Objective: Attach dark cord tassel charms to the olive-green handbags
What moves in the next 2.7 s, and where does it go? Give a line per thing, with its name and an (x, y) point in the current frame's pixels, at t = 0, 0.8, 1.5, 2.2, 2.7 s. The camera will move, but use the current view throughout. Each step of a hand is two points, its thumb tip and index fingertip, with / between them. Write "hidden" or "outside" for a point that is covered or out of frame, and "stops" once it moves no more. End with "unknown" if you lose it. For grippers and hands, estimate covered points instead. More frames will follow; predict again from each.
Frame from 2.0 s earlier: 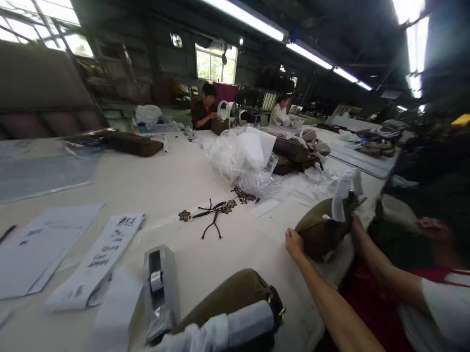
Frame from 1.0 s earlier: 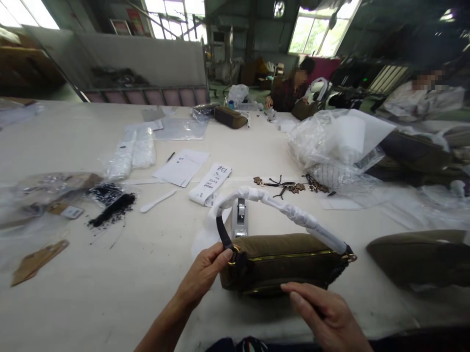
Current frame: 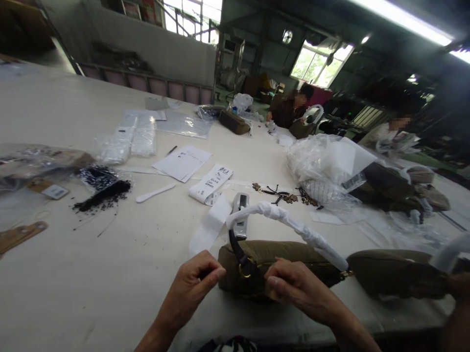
left hand: (224, 269)/(219, 281) (239, 276)/(240, 268) (258, 290)/(262, 291) (262, 286)/(267, 291) (265, 287)/(268, 292)
right hand: (266, 279)/(272, 296) (278, 319)/(270, 317) (269, 293)/(267, 288) (270, 294)/(268, 287) (277, 291)/(274, 287)

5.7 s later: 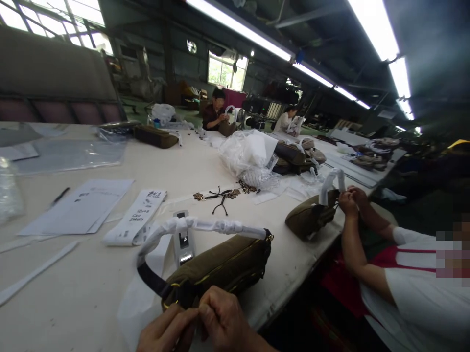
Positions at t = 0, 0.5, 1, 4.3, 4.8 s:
olive-green handbag with white-wrapped strap: (220, 271) (220, 271) (234, 268) hidden (208, 259)
right hand: (202, 307)/(207, 324) (260, 297)/(247, 291) (266, 255)/(265, 224) (265, 195)/(266, 194) (266, 199)/(265, 200)

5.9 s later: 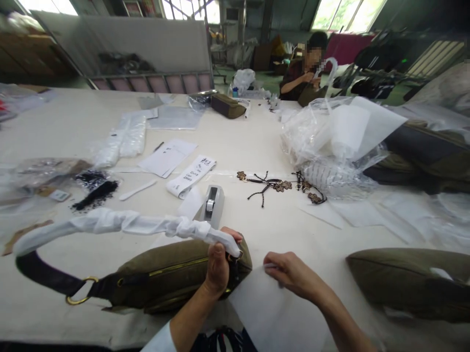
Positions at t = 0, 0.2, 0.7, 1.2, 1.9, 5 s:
olive-green handbag with white-wrapped strap: (175, 276) (174, 284) (165, 300) (161, 301) (161, 301) (222, 275)
white foam wrapping sheet: (275, 313) (257, 321) (246, 328) (221, 288) (243, 310) (313, 287)
dark cord tassel charm with gold ring: hidden hidden (225, 314) (245, 294) (261, 295) (257, 283)
left hand: (217, 242)/(239, 241) (223, 269)/(228, 248) (236, 290)/(236, 290) (203, 281)/(190, 266) (229, 274)/(238, 266) (255, 293)/(245, 273)
right hand: (271, 269)/(270, 276) (250, 275)/(250, 278) (246, 281)/(244, 283) (246, 265)/(244, 267) (256, 270)/(249, 271) (274, 279)/(267, 279)

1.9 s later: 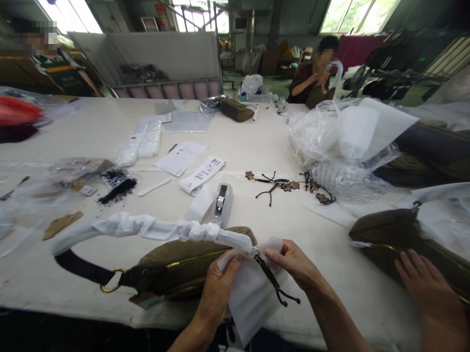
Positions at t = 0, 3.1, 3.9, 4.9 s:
olive-green handbag with white-wrapped strap: (189, 269) (235, 257) (213, 270) (215, 268)
white foam wrapping sheet: (253, 288) (302, 271) (306, 269) (300, 258)
dark cord tassel charm with gold ring: (269, 276) (266, 269) (270, 275) (264, 242)
left hand: (241, 256)/(249, 251) (264, 276)/(255, 261) (248, 258)/(239, 240) (245, 242)/(246, 242)
right hand: (266, 253)/(259, 256) (282, 266)/(275, 265) (271, 265)/(268, 278) (309, 256)/(295, 260)

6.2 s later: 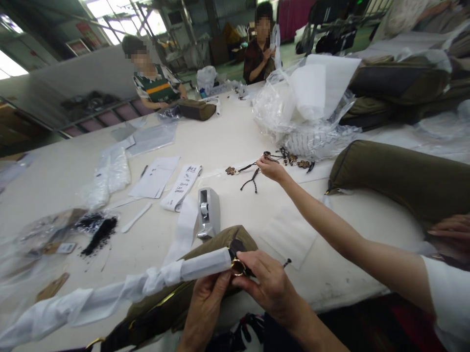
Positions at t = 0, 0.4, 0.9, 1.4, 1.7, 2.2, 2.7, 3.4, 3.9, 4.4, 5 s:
olive-green handbag with white-wrapped strap: (180, 294) (181, 292) (188, 286) (189, 284) (188, 285) (185, 281) (176, 294) (178, 291) (183, 280) stops
dark cord tassel charm with gold ring: (248, 271) (240, 261) (243, 257) (246, 260) (248, 261) (239, 266) (234, 276) (236, 270) (243, 253) (239, 247) (239, 253)
left hand: (232, 269)/(235, 259) (234, 264)/(234, 252) (235, 262)/(235, 250) (234, 260)/(237, 254) (236, 263)/(235, 252) (229, 260)/(233, 261) (223, 274)/(228, 269) (234, 279)/(233, 260) (218, 251)/(225, 273) (218, 244)/(220, 235) (220, 245)/(220, 239)
right hand: (236, 282)/(235, 258) (235, 269)/(235, 244) (237, 269)/(238, 245) (244, 269)/(239, 243) (242, 274)/(243, 243) (241, 275)/(231, 252) (235, 285)/(229, 261) (238, 272)/(232, 253) (242, 259)/(239, 239) (238, 250)/(236, 233) (241, 242)/(238, 230)

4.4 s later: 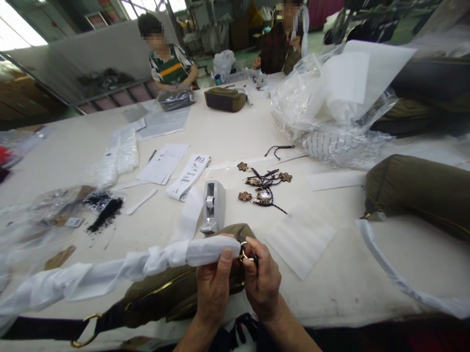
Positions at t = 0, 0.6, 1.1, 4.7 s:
olive-green handbag with white-wrapped strap: (182, 283) (184, 284) (200, 263) hidden
dark cord tassel charm with gold ring: (250, 256) (248, 262) (280, 263) (266, 201)
left hand: (226, 249)/(228, 238) (228, 250)/(227, 242) (230, 268)/(220, 251) unknown
right hand: (249, 259)/(247, 240) (251, 249)/(249, 235) (282, 236)/(272, 227) (249, 206)/(249, 204)

